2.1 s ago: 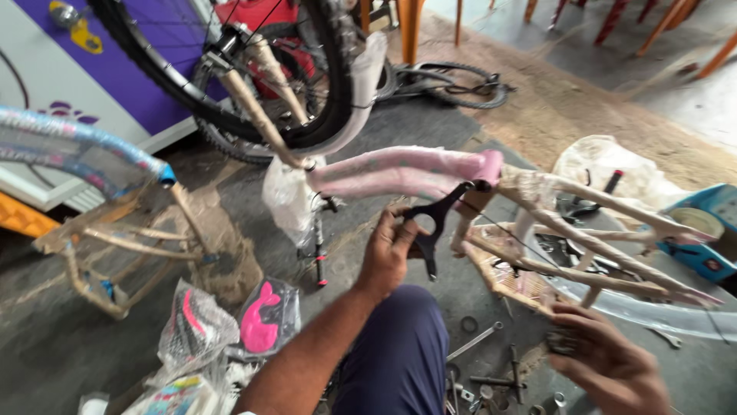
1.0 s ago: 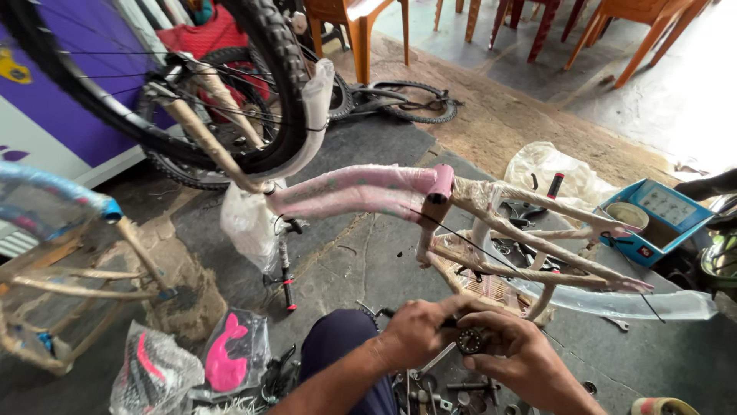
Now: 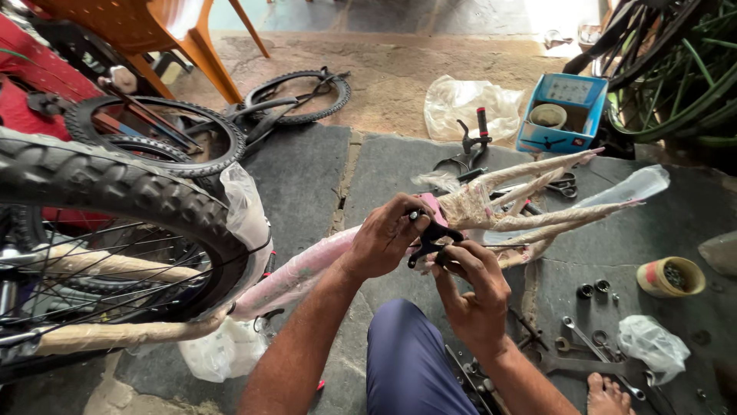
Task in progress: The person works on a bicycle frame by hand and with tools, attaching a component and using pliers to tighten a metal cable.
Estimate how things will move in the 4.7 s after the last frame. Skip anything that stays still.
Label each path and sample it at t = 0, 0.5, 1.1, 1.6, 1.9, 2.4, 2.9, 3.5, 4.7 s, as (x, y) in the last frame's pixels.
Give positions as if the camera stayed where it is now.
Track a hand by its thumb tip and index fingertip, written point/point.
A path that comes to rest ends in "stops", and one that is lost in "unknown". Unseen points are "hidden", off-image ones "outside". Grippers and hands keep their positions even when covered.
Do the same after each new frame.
left hand: (425, 221)/(424, 213) (433, 223)/(432, 211) (435, 230)/(436, 222) stops
right hand: (436, 265)/(448, 245) (428, 255)/(449, 239) (428, 255)/(444, 239) (431, 254)/(447, 244) (435, 248)/(447, 238) (435, 244)/(443, 244) (435, 247)/(442, 247) (426, 254)/(430, 238) (434, 247)/(442, 239)

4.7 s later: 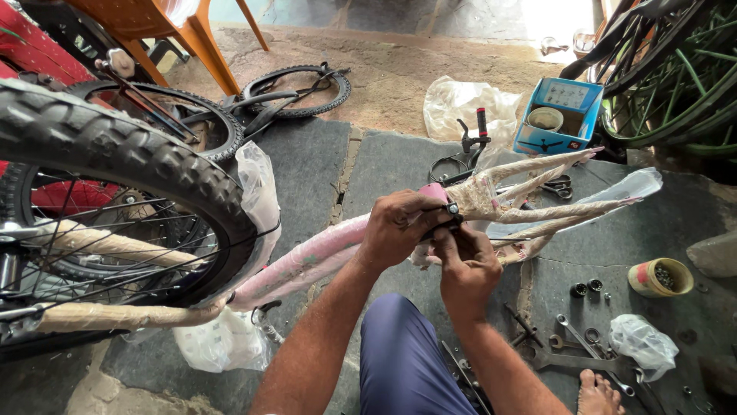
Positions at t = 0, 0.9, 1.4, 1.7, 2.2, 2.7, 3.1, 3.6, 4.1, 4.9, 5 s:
right hand: (443, 232)/(450, 225) (440, 238)/(448, 223) (434, 241)/(453, 222) (441, 239)/(453, 228) (433, 238)/(451, 222) (435, 235)/(448, 221) (444, 228)/(446, 231) (441, 236)/(448, 220) (437, 238)/(455, 224) (443, 225)/(440, 238) (437, 239)/(452, 240)

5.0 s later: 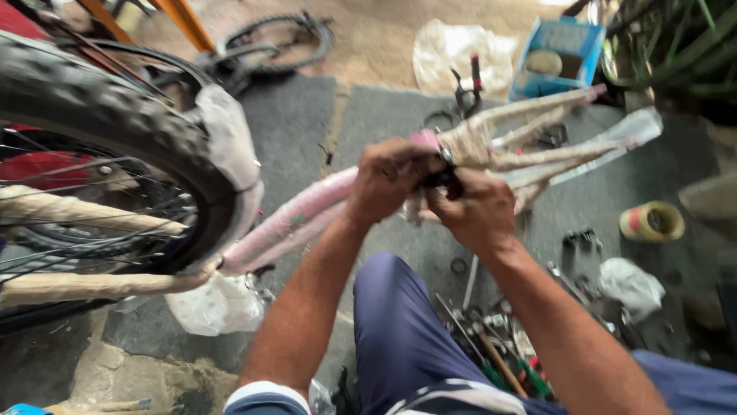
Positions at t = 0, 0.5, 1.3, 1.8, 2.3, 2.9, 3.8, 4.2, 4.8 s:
black three-armed metal bracket: (435, 174) (440, 182) (439, 183) (432, 183) (430, 176) (426, 186) (431, 177) stops
large flat steel wrench: (576, 311) (576, 311) (576, 311) (576, 311) (576, 311) (561, 313) (559, 287) (538, 269) (479, 218)
left hand: (437, 166)/(437, 157) (440, 172)/(441, 162) (444, 171)/(442, 161) (451, 166)/(450, 159) (444, 161)/(442, 151) (446, 163)/(446, 141) (449, 203)/(388, 148) (494, 297)/(487, 269) (439, 218)/(377, 153)
right hand: (432, 196)/(447, 196) (433, 194)/(459, 196) (457, 186)/(432, 198) (453, 180)/(430, 201) (595, 251)/(612, 220) (615, 328)/(597, 310) (568, 259)/(567, 264) (535, 273)/(516, 290) (470, 222)/(473, 227)

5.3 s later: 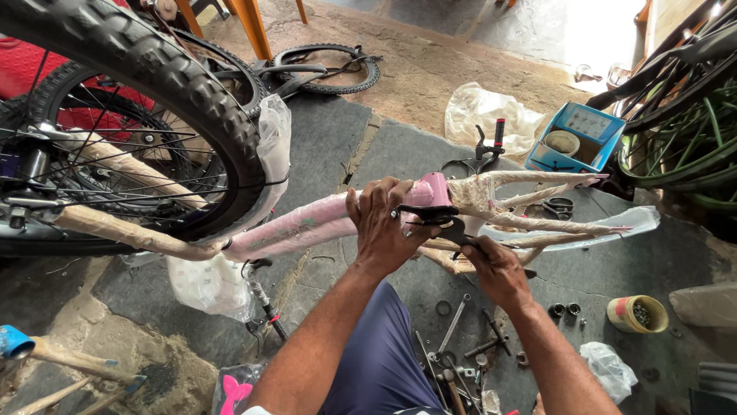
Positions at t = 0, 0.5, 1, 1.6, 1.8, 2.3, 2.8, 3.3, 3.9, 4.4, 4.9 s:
large flat steel wrench: (480, 250) (502, 229) (413, 215) (397, 277) (384, 275) (426, 250) (448, 241) (454, 248) (460, 247) (453, 250) (525, 222)
left hand: (444, 237)/(410, 186) (402, 240)/(351, 186) (398, 187)/(409, 175) (371, 310)/(368, 306) (356, 304)/(351, 300) (404, 267)/(395, 257) (434, 228)/(432, 219) (430, 230)/(432, 217) (430, 232)/(433, 221) (424, 231)/(428, 219) (421, 264)/(418, 251)
right hand: (463, 251)/(467, 252) (512, 228)/(521, 227) (401, 236)/(406, 230) (425, 270)/(422, 253) (390, 265)/(395, 259) (417, 251)/(428, 240) (438, 242)/(454, 227) (440, 250)/(457, 238) (477, 243)/(468, 247) (466, 244)/(455, 247) (585, 209)/(626, 203)

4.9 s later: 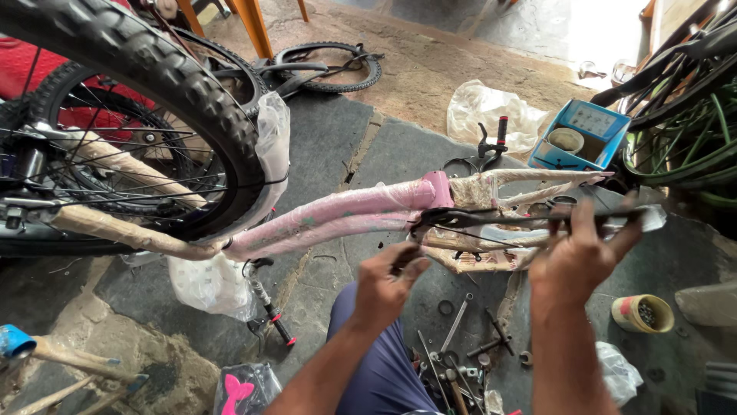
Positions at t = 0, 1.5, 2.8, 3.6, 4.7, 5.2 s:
round bearing cup: (441, 220) (432, 221) (447, 211) (430, 212) (431, 216) (443, 201)
large flat steel wrench: (530, 220) (371, 224) (393, 243) (507, 192) (524, 198) (405, 230)
left hand: (424, 261)/(421, 248) (366, 321)/(348, 311) (390, 269)/(374, 240) (455, 290)/(448, 262) (456, 302)/(445, 270) (417, 249)/(400, 228)
right hand: (591, 208)/(632, 203) (319, 236)/(314, 226) (310, 287)/(299, 271) (558, 180)/(597, 159) (602, 182)/(650, 177) (347, 326)/(344, 301)

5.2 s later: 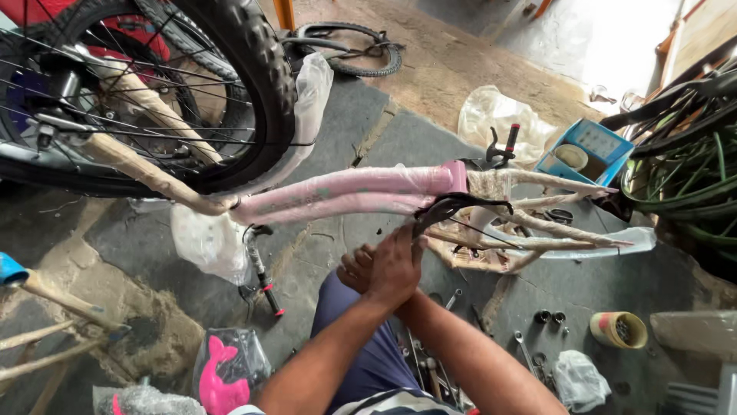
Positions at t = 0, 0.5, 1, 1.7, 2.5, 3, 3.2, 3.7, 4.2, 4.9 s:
round bearing cup: (454, 206) (448, 222) (457, 221) (465, 218) (472, 216) (465, 216) (463, 214) (462, 215) (463, 216) hidden
large flat steel wrench: (417, 229) (436, 249) (509, 253) (525, 238) (567, 202) (529, 241) (522, 238) (518, 239) (534, 229) (389, 214)
left hand: (429, 247)/(414, 226) (435, 248)/(447, 250) (402, 205)/(377, 174) (463, 221)/(423, 172) (452, 231)/(429, 171) (461, 225)/(424, 175) (460, 223)/(424, 172) (460, 220)/(423, 171) (461, 218)/(422, 173) (428, 371)/(425, 330)
right hand: (350, 317)/(348, 293) (455, 272)/(418, 272) (582, 270)/(568, 257) (588, 233)/(579, 231) (688, 154)/(704, 152) (600, 238)/(583, 239) (581, 235)/(568, 234) (571, 235)/(564, 232) (605, 221)/(613, 223) (318, 230)/(318, 228)

